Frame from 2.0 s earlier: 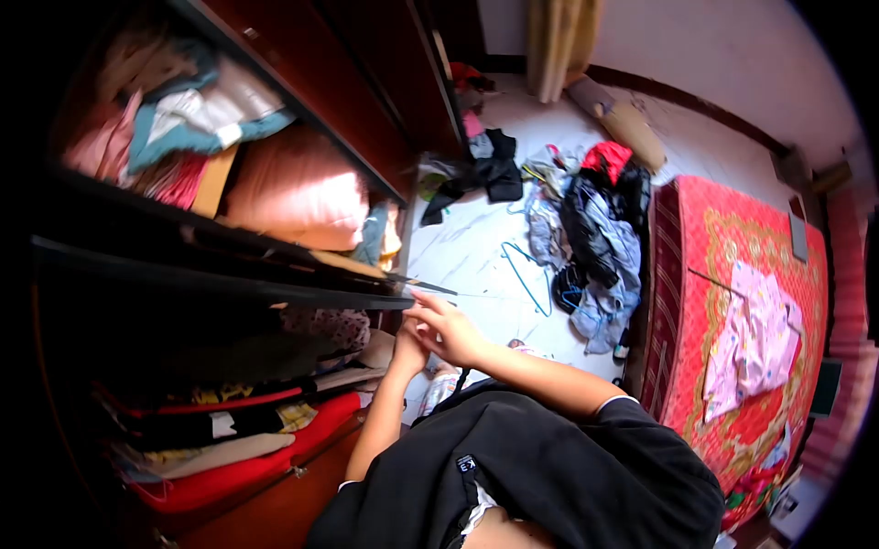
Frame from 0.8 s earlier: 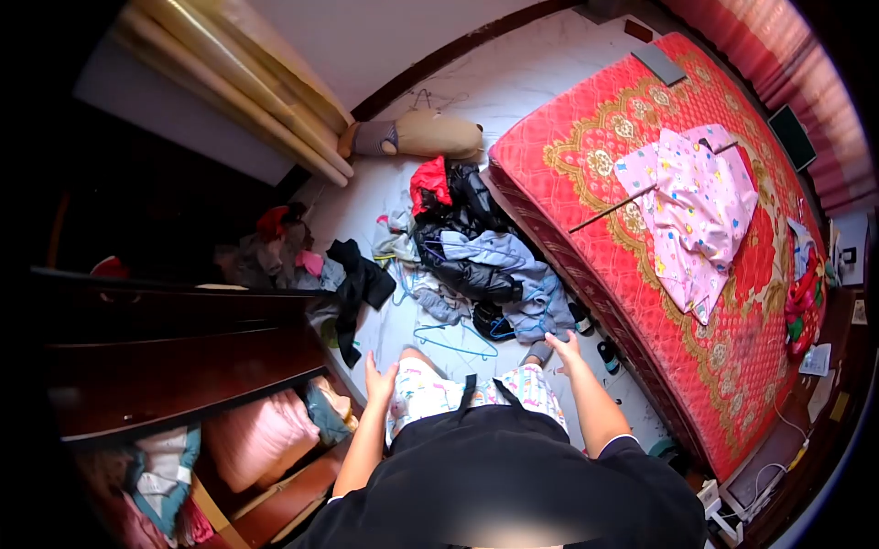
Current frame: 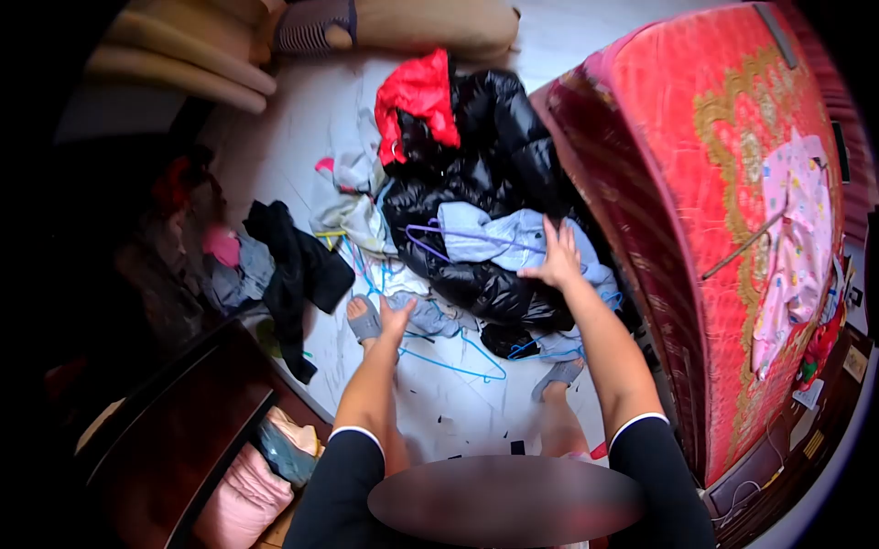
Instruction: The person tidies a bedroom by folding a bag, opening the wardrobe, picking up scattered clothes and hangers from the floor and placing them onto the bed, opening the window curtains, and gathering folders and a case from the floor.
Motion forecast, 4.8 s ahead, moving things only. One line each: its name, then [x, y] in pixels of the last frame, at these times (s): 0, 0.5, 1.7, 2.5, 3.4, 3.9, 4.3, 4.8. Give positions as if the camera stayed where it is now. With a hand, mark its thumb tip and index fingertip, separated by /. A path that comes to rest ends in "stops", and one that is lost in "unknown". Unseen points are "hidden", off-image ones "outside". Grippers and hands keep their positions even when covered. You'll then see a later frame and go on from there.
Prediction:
bundle of black and red puffer jackets with blue shirt: [481, 199] [483, 219] hidden [684, 339] stops
bundle of jeans and white clothes on hangers: [350, 192] [350, 192] [350, 192] [350, 192] [432, 205] [434, 260] [558, 327] hidden
left hand: [415, 296]/[379, 292] [450, 275]/[461, 277] unknown
right hand: [524, 274]/[552, 215] [498, 297]/[507, 287] unknown

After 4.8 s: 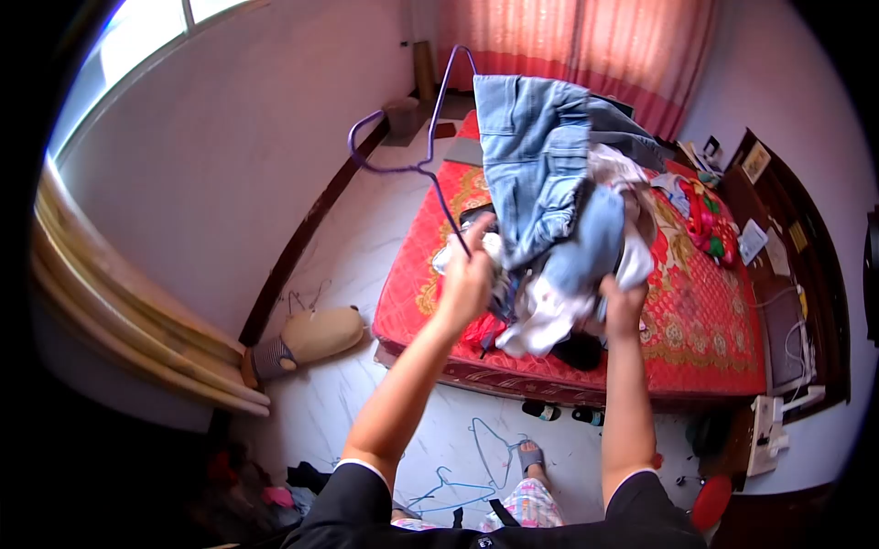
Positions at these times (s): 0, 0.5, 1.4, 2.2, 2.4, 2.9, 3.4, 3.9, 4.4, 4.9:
bundle of jeans and white clothes on hangers: [556, 206] [541, 282] [546, 289] stops
blue plastic hanger: [450, 491] [450, 491] [450, 491] [451, 491] [449, 492] [437, 497] [431, 481] [407, 468] [407, 468] [439, 484]
blue plastic hanger: [494, 450] [494, 450] [494, 450] [494, 451] [485, 453] [466, 460] [452, 454] [399, 438] [400, 439] [418, 449]
black trousers: [309, 478] [309, 478] [309, 478] [309, 478] [309, 478] [309, 478] [348, 462] [344, 464] [341, 461] [371, 471]
light blue denim jacket: [300, 510] [300, 510] [300, 510] [300, 510] [300, 510] [300, 510] [300, 510] [316, 508] [328, 503] [358, 506]
pink garment: [277, 497] [277, 497] [277, 497] [277, 497] [277, 497] [277, 497] [277, 497] [277, 497] [295, 502] [326, 502]
left hand: [482, 251]/[490, 224] [484, 334]/[486, 312] [432, 489]/[424, 486] [398, 487]/[387, 482] [396, 487]/[385, 484] [362, 493]/[340, 489] [370, 495]/[367, 498] [347, 492]/[341, 490] [355, 493]/[352, 492] [410, 511]/[406, 509]
right hand: [603, 278]/[615, 250] [472, 404]/[495, 364] [526, 418]/[523, 422] [483, 487]/[492, 477] [479, 484]/[484, 478] [458, 487]/[461, 481] [450, 476]/[452, 474] [408, 458]/[409, 448] [411, 458]/[410, 449] [432, 470]/[435, 468]

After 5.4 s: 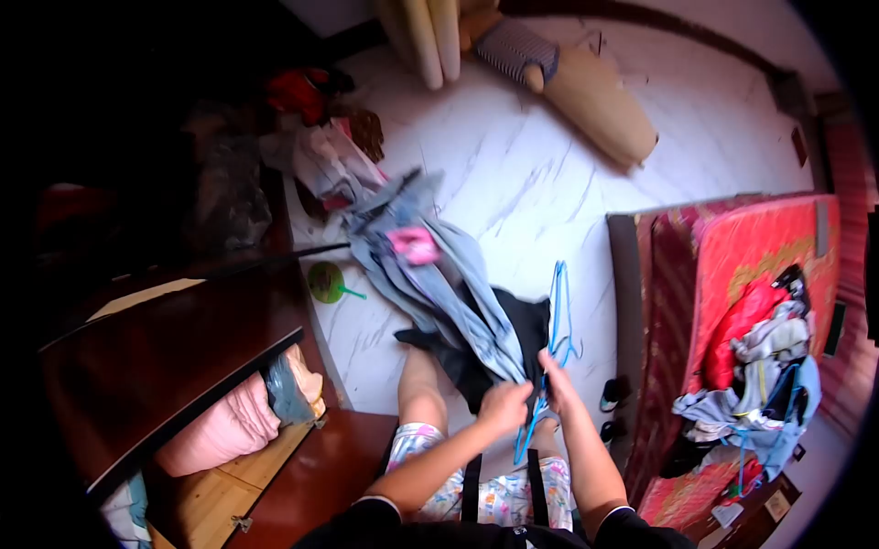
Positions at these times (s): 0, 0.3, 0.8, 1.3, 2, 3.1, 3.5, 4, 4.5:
blue plastic hanger: [556, 329] [522, 376] [821, 207] hidden hidden hidden hidden hidden hidden
blue plastic hanger: [562, 316] [528, 359] [818, 179] hidden hidden hidden hidden hidden hidden
black trousers: [501, 343] [480, 396] [622, 382] [811, 460] [772, 368] stops
light blue denim jacket: [439, 281] [447, 287] [603, 268] [854, 355] [795, 346] stops
pink garment: [412, 246] [456, 263] [456, 204] stops
bundle of leopard-print and pale clothes: [334, 158] [334, 158] [334, 158] [334, 158] [334, 158] [334, 158] [334, 158] [334, 158] [325, 176]
orange garment with dark trim: [299, 93] [299, 93] [299, 93] [299, 93] [299, 93] [299, 93] [299, 93] [299, 93] [313, 126]
left hand: [521, 401]/[521, 394] [502, 458]/[505, 453] [730, 520]/[767, 500] unknown
right hand: [542, 351]/[538, 360] [494, 399]/[491, 406] [819, 414]/[834, 357] unknown

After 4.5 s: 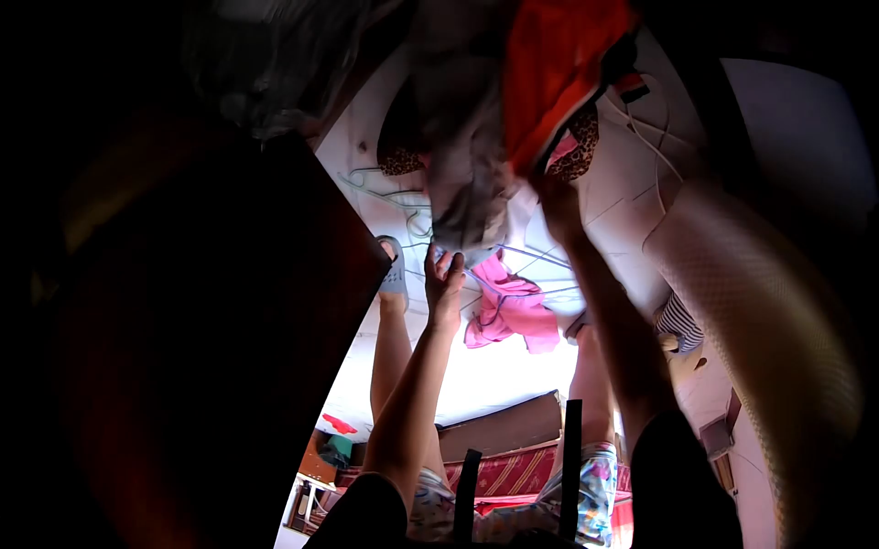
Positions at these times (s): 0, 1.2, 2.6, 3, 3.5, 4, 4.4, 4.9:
pink garment: [511, 309] [511, 309] outside outside outside [575, 504] stops
bundle of leopard-print and pale clothes: [467, 158] [508, 211] outside outside outside [551, 537] stops
orange garment with dark trim: [560, 75] [553, 316] outside outside outside outside [512, 541] [512, 541]
left hand: [461, 250]/[431, 238] [470, 280]/[479, 281] outside outside outside outside outside/[745, 536] [741, 538]/[743, 531]
right hand: [546, 141]/[541, 146] [528, 313]/[521, 301] outside outside outside outside outside outside/[683, 548]

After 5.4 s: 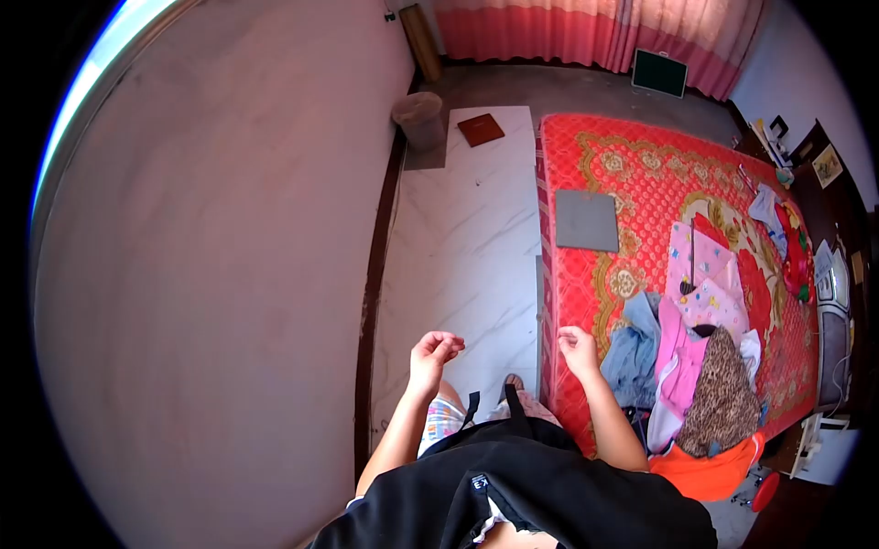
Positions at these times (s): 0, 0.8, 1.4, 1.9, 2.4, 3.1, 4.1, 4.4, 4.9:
pink lace curtain: [522, 30] [522, 30] [522, 30] [522, 30] [522, 30] outside outside outside [428, 27]
left hand: [448, 338]/[452, 337] [430, 107]/[431, 108] [482, 29]/[484, 30] [480, 7]/[481, 7] outside outside outside outside outside
right hand: [559, 337]/[558, 328] [529, 120]/[530, 117] [546, 45]/[546, 45] [558, 28]/[558, 29] [579, 22]/[581, 24] outside outside outside outside

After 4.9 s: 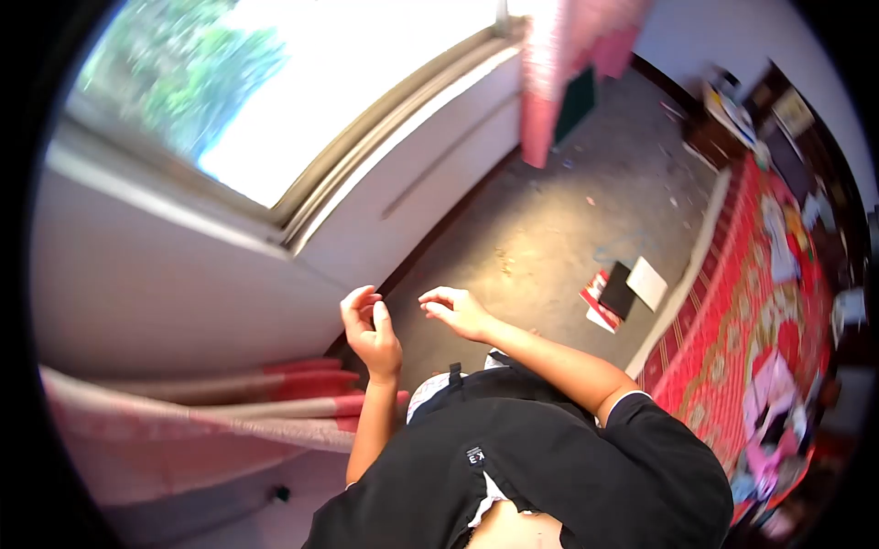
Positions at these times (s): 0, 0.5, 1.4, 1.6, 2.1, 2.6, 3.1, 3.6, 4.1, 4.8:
black photo album with white page: [647, 283] [647, 283] [647, 283] [647, 283] [657, 284] [653, 285] [638, 284] [624, 287] [600, 268] [600, 236]
left hand: [380, 306]/[369, 290] [619, 241]/[618, 232] [650, 245]/[648, 244] [652, 257]/[650, 256] [653, 263]/[651, 261] [643, 248]/[637, 245] [652, 246]/[653, 242] [648, 252]/[646, 245] [626, 243]/[619, 242] [618, 228]/[615, 227]
right hand: [429, 304]/[423, 299] [651, 286]/[648, 283] [645, 259]/[650, 259] [641, 258]/[653, 259] [653, 271]/[664, 269] [684, 278]/[685, 279] [666, 288]/[664, 288] [650, 295]/[648, 293] [636, 278]/[633, 276] [635, 289]/[633, 295]

